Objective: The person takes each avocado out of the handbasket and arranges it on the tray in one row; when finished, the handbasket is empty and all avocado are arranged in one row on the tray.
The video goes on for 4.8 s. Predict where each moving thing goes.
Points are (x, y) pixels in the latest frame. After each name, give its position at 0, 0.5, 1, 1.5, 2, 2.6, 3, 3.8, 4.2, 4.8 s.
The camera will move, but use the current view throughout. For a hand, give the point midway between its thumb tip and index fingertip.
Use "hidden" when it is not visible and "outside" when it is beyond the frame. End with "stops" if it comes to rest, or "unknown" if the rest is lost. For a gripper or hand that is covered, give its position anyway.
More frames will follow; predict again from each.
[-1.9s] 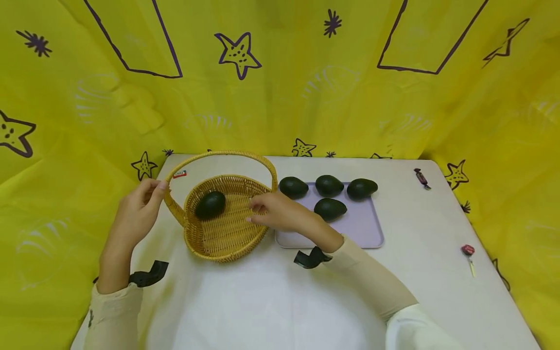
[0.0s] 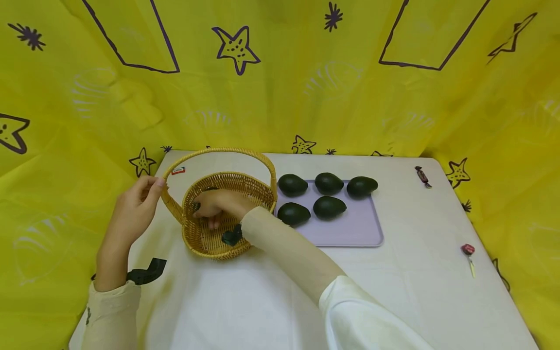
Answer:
dark green avocado: (206, 200) (207, 199) (207, 200) (207, 201) (206, 201) (207, 202) (208, 201) (216, 194) (220, 192) (224, 198)
right hand: (196, 208) (205, 222) (219, 205) (221, 208) (218, 202) (215, 201) (217, 201) (223, 193) (226, 189) (232, 195)

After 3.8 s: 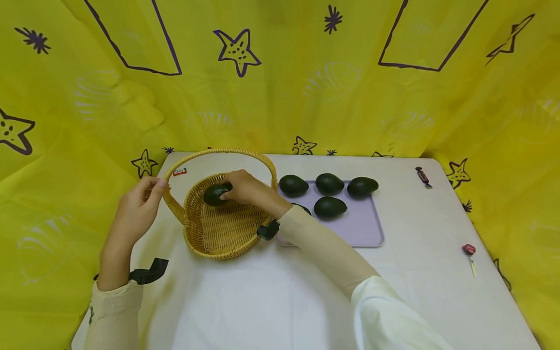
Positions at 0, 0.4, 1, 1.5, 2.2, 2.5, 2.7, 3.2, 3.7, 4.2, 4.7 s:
dark green avocado: (218, 194) (221, 192) (225, 198) (255, 203) (317, 195) (351, 190) (364, 193) (365, 207) (364, 209) stops
right hand: (225, 193) (228, 189) (233, 195) (266, 200) (333, 194) (366, 190) (380, 193) (380, 206) stops

